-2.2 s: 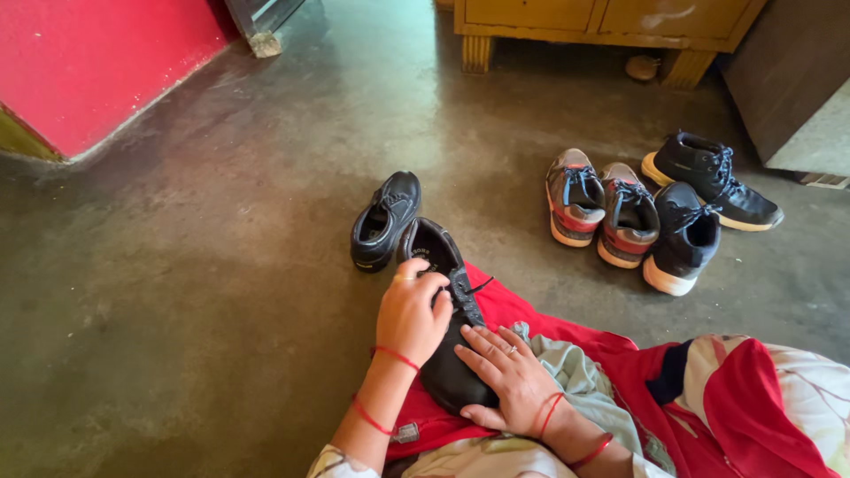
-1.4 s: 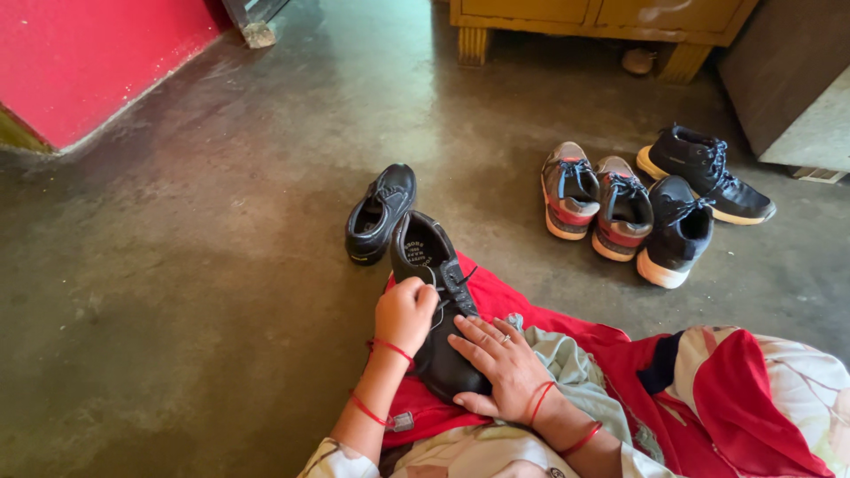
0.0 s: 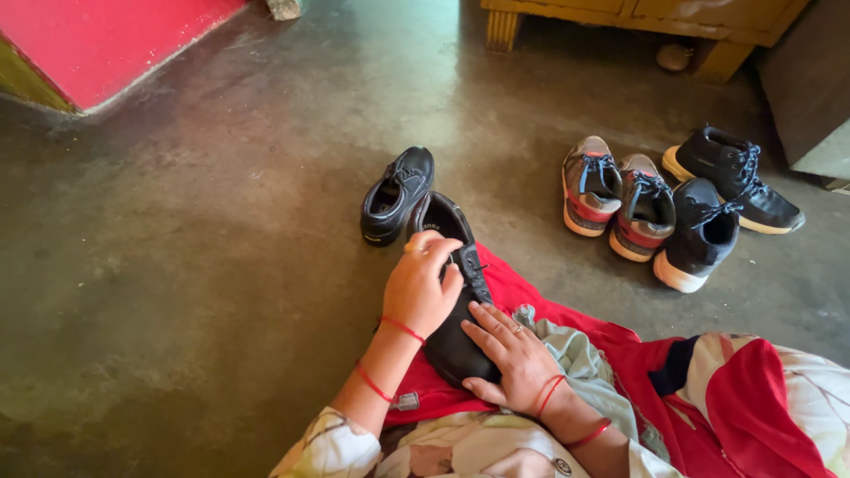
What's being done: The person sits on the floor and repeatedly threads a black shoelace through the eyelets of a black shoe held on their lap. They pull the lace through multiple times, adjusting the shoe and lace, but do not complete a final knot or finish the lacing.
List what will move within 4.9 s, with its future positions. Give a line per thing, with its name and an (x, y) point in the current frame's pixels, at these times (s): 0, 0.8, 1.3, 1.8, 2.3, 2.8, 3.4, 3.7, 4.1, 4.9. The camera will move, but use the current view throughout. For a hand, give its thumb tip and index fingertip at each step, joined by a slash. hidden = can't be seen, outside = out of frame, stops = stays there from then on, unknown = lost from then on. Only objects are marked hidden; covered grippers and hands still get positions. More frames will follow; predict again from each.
black shoelace: (466, 279) (461, 285) (458, 288) (447, 278) (450, 281) (440, 285) (429, 318) (448, 290) (449, 291) (473, 283)
left hand: (451, 268)/(453, 251) (458, 272)/(450, 267) (454, 259)/(443, 261) (433, 256)/(427, 262) (433, 268)/(435, 280) (397, 277)/(405, 288) (418, 344)/(411, 344) (467, 330)/(460, 316) (506, 366)/(482, 312) (500, 363)/(473, 307)
right hand: (466, 381)/(468, 322) (465, 385)/(466, 326) (467, 383)/(467, 324) (471, 382)/(471, 322) (469, 384)/(470, 323) (471, 382)/(473, 322) (483, 380)/(480, 334) (491, 355)/(488, 330) (473, 286)/(473, 264) (500, 279)/(497, 277)

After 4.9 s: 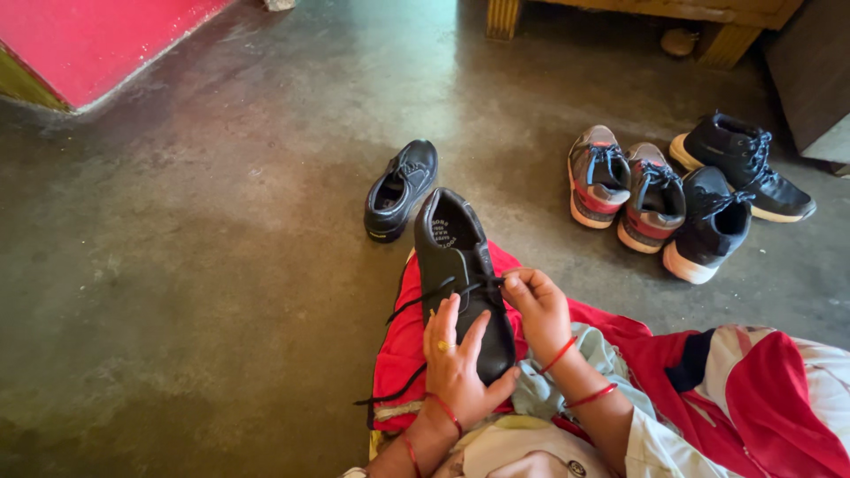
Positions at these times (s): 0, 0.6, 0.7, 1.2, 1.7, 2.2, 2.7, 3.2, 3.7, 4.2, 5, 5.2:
left hand: (515, 368)/(485, 311) (511, 361)/(488, 312) (510, 361)/(489, 312) (511, 362)/(489, 312) (511, 363)/(489, 313) (509, 360)/(485, 311) (509, 362)/(482, 310) (508, 359)/(479, 306) (512, 362)/(482, 308) (469, 284)/(440, 272) (448, 285)/(422, 260) (453, 283)/(425, 259)
right hand: (511, 280)/(507, 277) (501, 283)/(504, 283) (510, 278)/(505, 279) (484, 293)/(488, 275) (531, 277)/(524, 282) (489, 291)/(494, 286) (519, 274)/(515, 268) (506, 282)/(504, 285) (522, 275)/(526, 255) (486, 298)/(492, 292) (519, 284)/(516, 280) (510, 284)/(514, 259)

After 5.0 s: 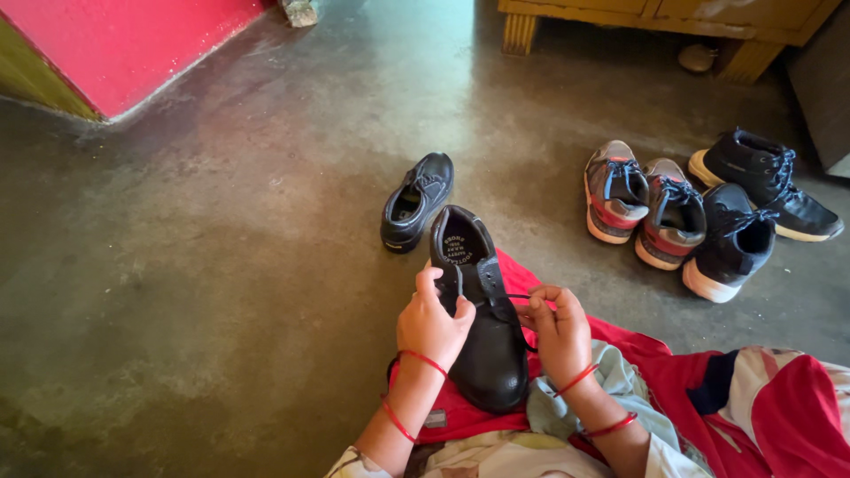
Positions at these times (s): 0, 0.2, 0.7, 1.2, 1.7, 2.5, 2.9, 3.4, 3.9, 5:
black shoelace: (507, 297) (506, 294) (481, 292) (518, 301) (485, 304) (513, 303) (503, 303) (500, 303) (506, 311) (504, 333)
left hand: (462, 296)/(436, 270) (466, 295)/(439, 270) (467, 298)/(442, 272) (481, 340)/(453, 300) (442, 326)/(440, 319) (496, 304)/(491, 308) (482, 303)/(484, 307) (489, 303)/(478, 317) (495, 314)/(499, 321) (491, 363)/(496, 360)
right hand: (533, 298)/(530, 293) (524, 297)/(529, 272) (498, 295)/(494, 286) (561, 300)/(560, 291) (494, 410)/(489, 355) (497, 424)/(487, 360) (497, 423)/(486, 362) (497, 420)/(490, 359) (498, 422)/(489, 362) (498, 425)/(494, 365)

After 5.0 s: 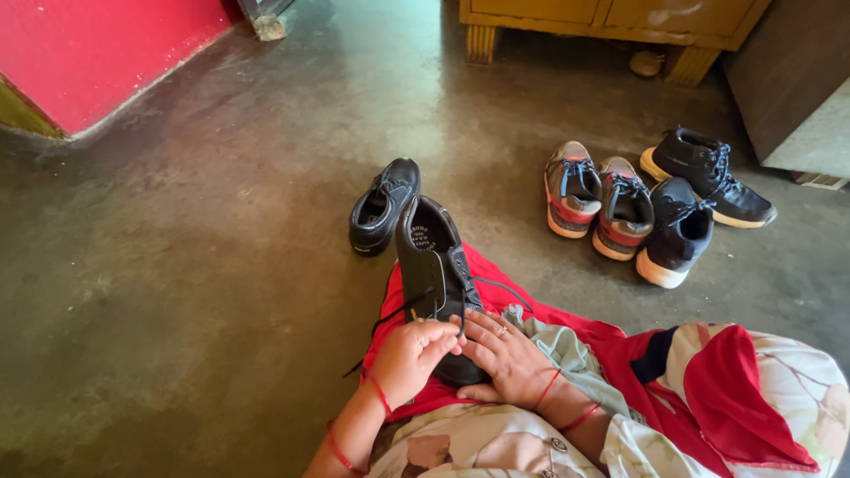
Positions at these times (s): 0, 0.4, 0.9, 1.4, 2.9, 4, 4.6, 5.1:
black shoelace: (464, 308) (466, 292) (459, 300) (461, 293) (461, 284) (471, 288) (463, 299) (433, 337)
left hand: (452, 336)/(457, 334) (459, 312)/(458, 324) (444, 330)/(449, 329) (450, 310)/(452, 326) (452, 297)/(439, 302) (460, 292)/(454, 295) (450, 306)/(444, 314) (368, 313)/(365, 326)
right hand: (462, 394)/(456, 339) (462, 395)/(454, 338) (463, 395)/(453, 338) (465, 396)/(454, 339) (463, 396)/(455, 338) (472, 310)/(484, 298) (483, 321)/(493, 327) (493, 315)/(499, 317)

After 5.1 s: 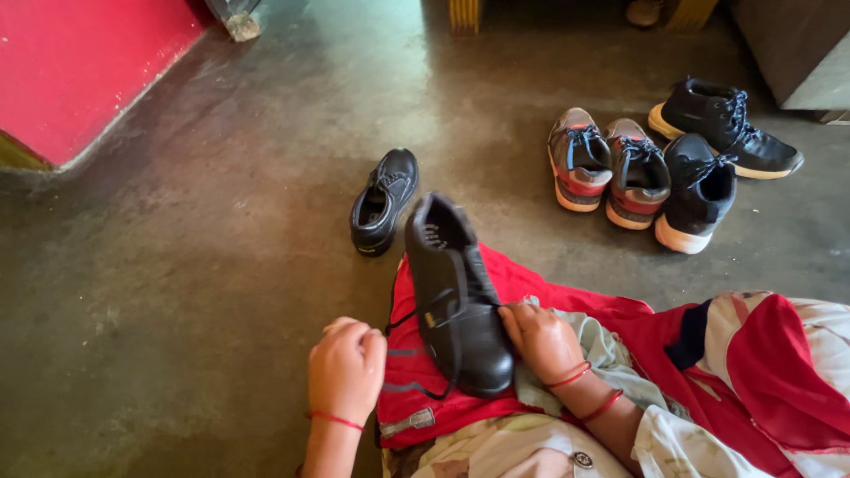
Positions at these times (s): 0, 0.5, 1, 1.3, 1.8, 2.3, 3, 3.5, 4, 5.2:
black leather shoe: (458, 295) (446, 295) (442, 291) (442, 287) (442, 286) (442, 288) (441, 288) (441, 288) (446, 291) (448, 288)
black shoelace: (444, 348) (425, 309) (401, 312) (452, 293) (460, 295) (469, 296) (481, 296) (455, 292) (477, 298) (482, 292)
left hand: (372, 331)/(371, 345) (434, 344)/(439, 335) (474, 343)/(447, 302) (494, 360)/(443, 307) (498, 361)/(441, 306) (501, 364)/(441, 307) unknown
right hand: (505, 314)/(511, 315) (478, 376)/(470, 341) (479, 343)/(478, 319) (466, 300)/(463, 282) (476, 299)/(476, 292) (488, 304)/(487, 286) (512, 302)/(511, 296) (467, 307)/(462, 286) (502, 312)/(499, 301) (524, 297)/(521, 289)

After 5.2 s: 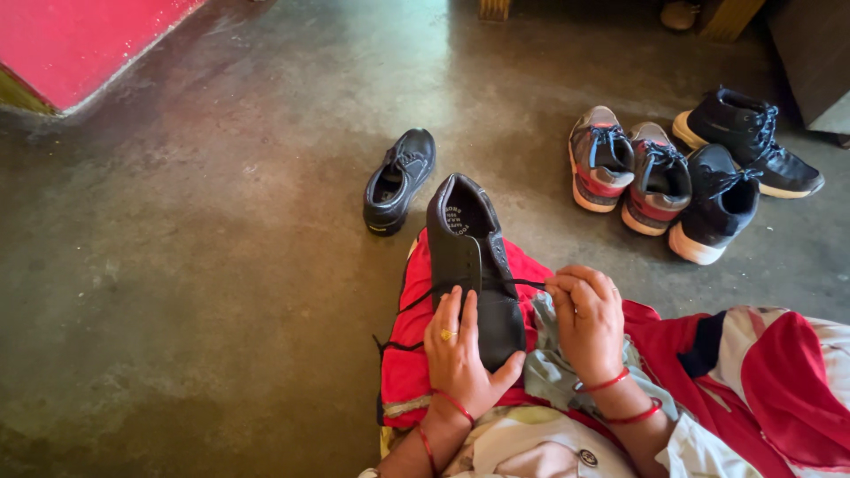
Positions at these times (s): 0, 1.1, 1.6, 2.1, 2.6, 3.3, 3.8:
black shoelace: (513, 281) (515, 285) (484, 280) (509, 283) (509, 280) (491, 284) (533, 296)
left hand: (520, 352)/(467, 294) (521, 353)/(468, 294) (520, 354)/(466, 294) (517, 351)/(462, 292) (517, 350)/(465, 291) (463, 286)/(456, 282) (449, 288)/(443, 281)
right hand: (554, 290)/(552, 282) (546, 299)/(539, 288) (498, 293)/(492, 268) (526, 310)/(517, 295) (532, 289)/(533, 265) (498, 296)/(494, 284) (564, 288)/(568, 282)

